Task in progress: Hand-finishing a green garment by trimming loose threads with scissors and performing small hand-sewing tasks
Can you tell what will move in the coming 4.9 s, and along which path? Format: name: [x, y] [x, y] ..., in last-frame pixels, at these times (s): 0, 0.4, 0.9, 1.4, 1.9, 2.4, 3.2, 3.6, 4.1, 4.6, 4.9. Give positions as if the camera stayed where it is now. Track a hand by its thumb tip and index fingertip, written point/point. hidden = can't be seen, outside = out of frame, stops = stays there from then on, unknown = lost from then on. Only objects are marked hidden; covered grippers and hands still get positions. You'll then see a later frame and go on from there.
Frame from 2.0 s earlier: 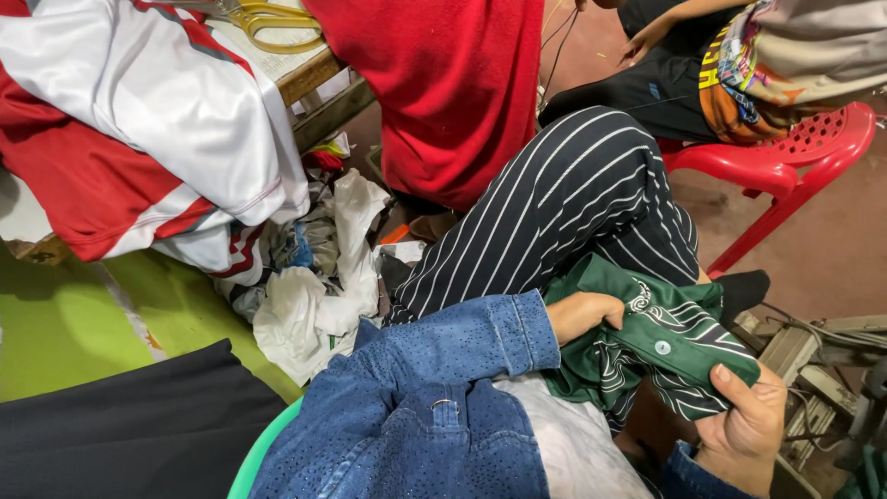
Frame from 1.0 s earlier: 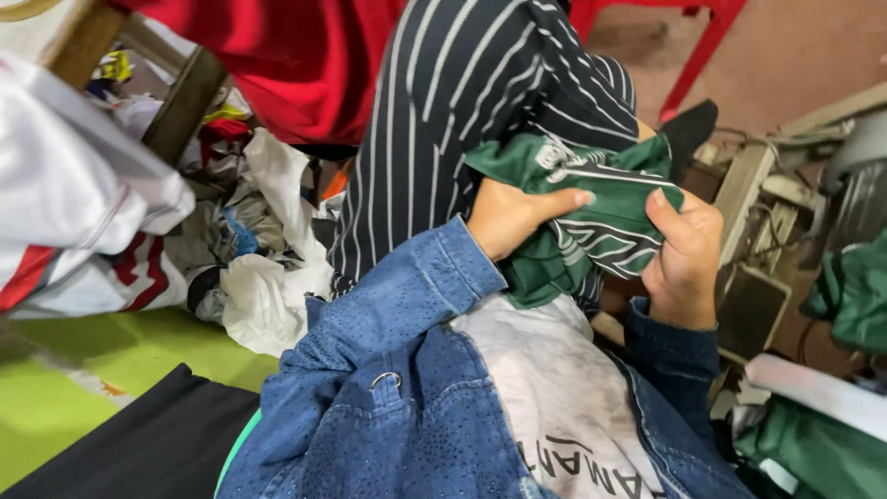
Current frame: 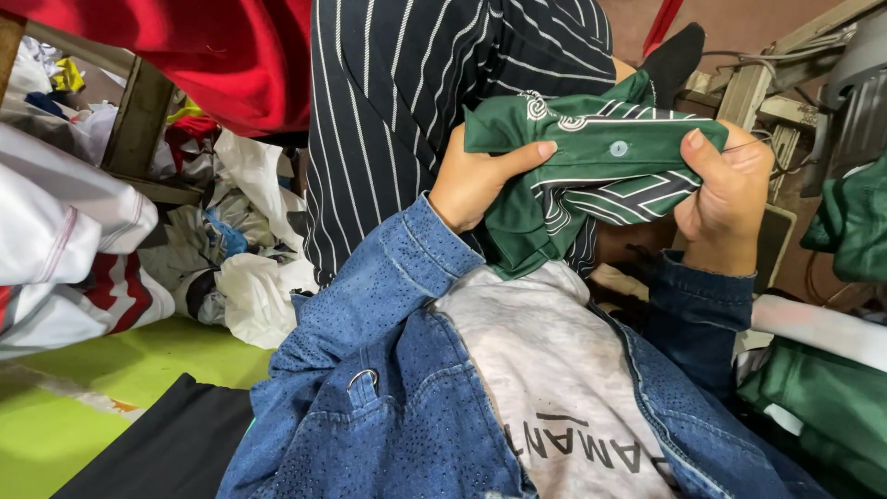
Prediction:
green patterned polo shirt: [582, 169] [582, 172] [578, 170] [575, 168] [568, 168] [564, 170] [556, 158] stops
left hand: [549, 148]/[540, 120] [548, 148]/[543, 122] [548, 150]/[535, 125] [548, 154]/[537, 127] [546, 155]/[533, 127] [544, 155]/[533, 128] [544, 161]/[527, 155] [541, 175]/[542, 149] [553, 172]/[547, 146] [540, 168]/[534, 148] [541, 171]/[528, 150]
right hand: [688, 132]/[676, 140] [690, 131]/[685, 146] [671, 132]/[663, 133] [754, 122]/[728, 125] [595, 171]/[583, 172] [590, 167]/[581, 169] [576, 177]/[566, 180] [587, 173]/[577, 174] [583, 176]/[576, 177] [568, 174]/[565, 178] [567, 177]/[570, 181]

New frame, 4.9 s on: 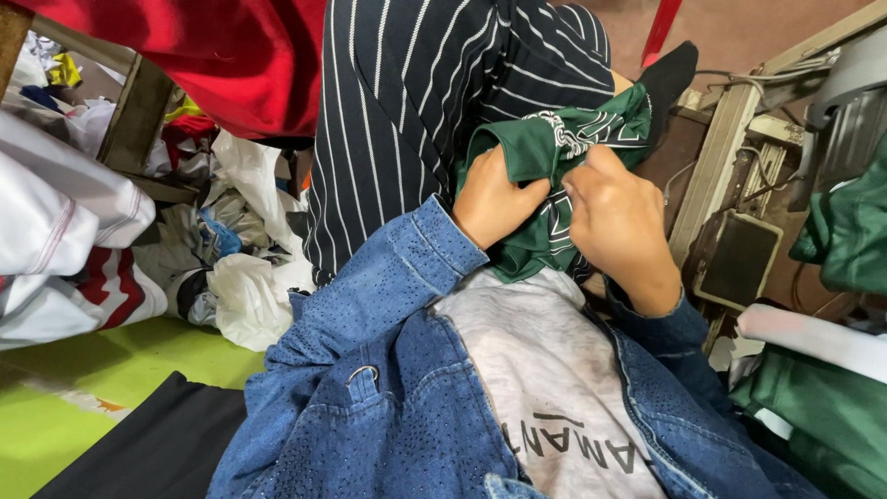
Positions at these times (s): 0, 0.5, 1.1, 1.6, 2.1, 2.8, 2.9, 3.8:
green patterned polo shirt: [554, 166] [560, 176] [566, 185] [566, 187] [563, 189] [560, 188] stops
left hand: [543, 178]/[530, 157] [553, 182]/[546, 161] [558, 197]/[537, 168] [551, 191]/[530, 164] [548, 195]/[536, 168] [551, 200]/[533, 177] [550, 199]/[532, 174] [553, 203]/[548, 168]
right hand: [568, 183]/[571, 188] [584, 162]/[574, 174] [594, 152]/[583, 163] [608, 161]/[590, 160] [602, 175]/[583, 175] [582, 197]/[568, 192] [576, 199]/[565, 195] [572, 208]/[563, 209]

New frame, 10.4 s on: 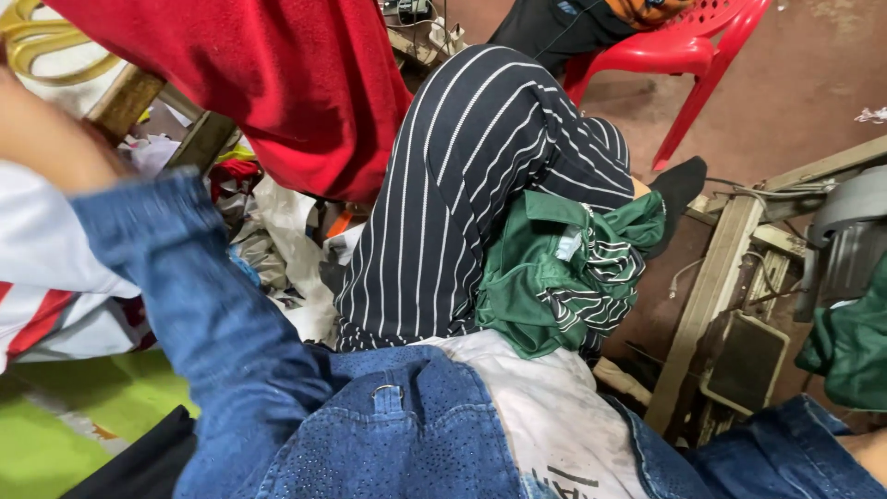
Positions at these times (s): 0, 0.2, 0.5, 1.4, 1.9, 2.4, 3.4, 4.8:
small translucent button: hidden hidden [493, 181] [576, 240] [573, 229] [575, 233] [578, 265] [575, 251]

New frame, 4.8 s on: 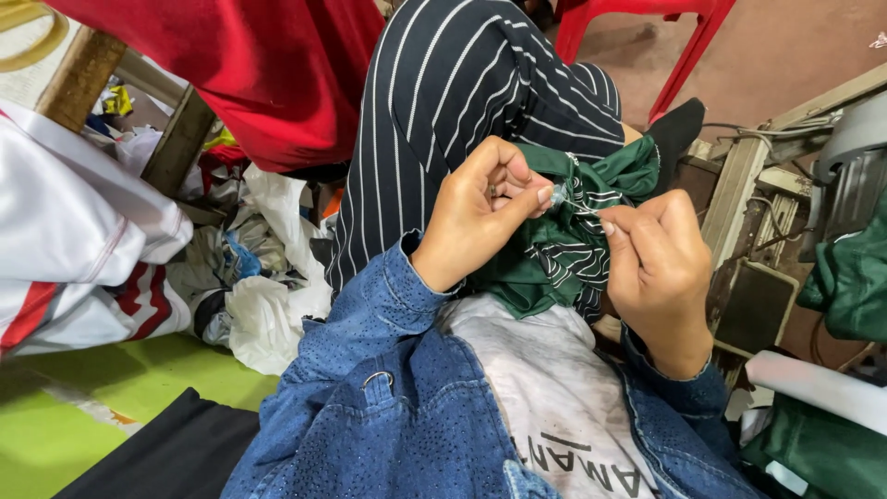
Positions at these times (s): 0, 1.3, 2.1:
left hand: [546, 191]/[529, 176] [545, 187]/[528, 171] [558, 211]/[536, 181]

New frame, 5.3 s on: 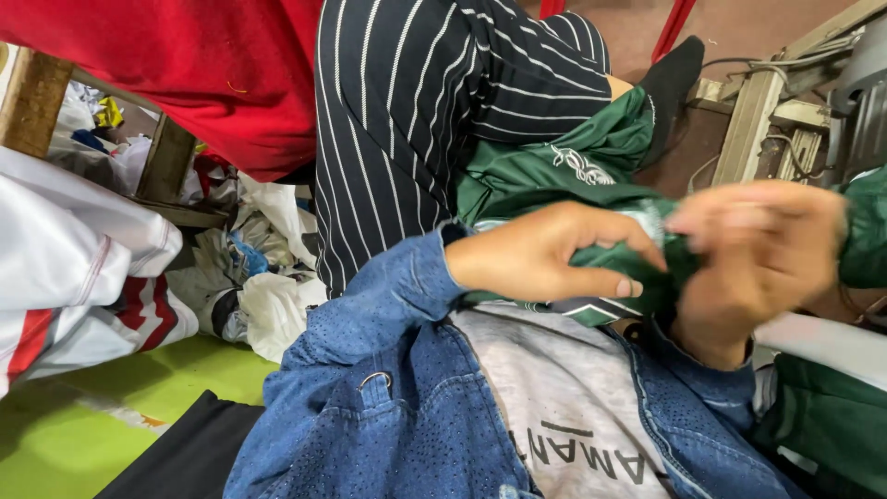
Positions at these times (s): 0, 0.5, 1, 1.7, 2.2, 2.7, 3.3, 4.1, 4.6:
green patterned polo shirt: [575, 194] [586, 201] [569, 200] [562, 199] [562, 199] [556, 186] [560, 191] [555, 205] [552, 196]
sewing needle with thread: hidden hidden [624, 161] [570, 185] [564, 186] [570, 176] [578, 163] hidden hidden
small translucent button: hidden hidden hidden hidden hidden hidden hidden [557, 191] [540, 185]
left hand: [630, 292]/[661, 264] [596, 212]/[598, 181] [556, 183]/[564, 161] [538, 182]/[547, 171] [538, 184]/[545, 168] [533, 189]/[535, 176] [550, 196]/[572, 195] [542, 193]/[550, 167] [526, 188]/[528, 149]
right hand: [753, 199]/[733, 210] [683, 180]/[677, 174] [657, 167]/[643, 170] [608, 196]/[597, 188] [596, 192]/[589, 193] [562, 188]/[558, 192] [579, 169]/[581, 171] [753, 96]/[743, 106] [714, 189]/[713, 190]

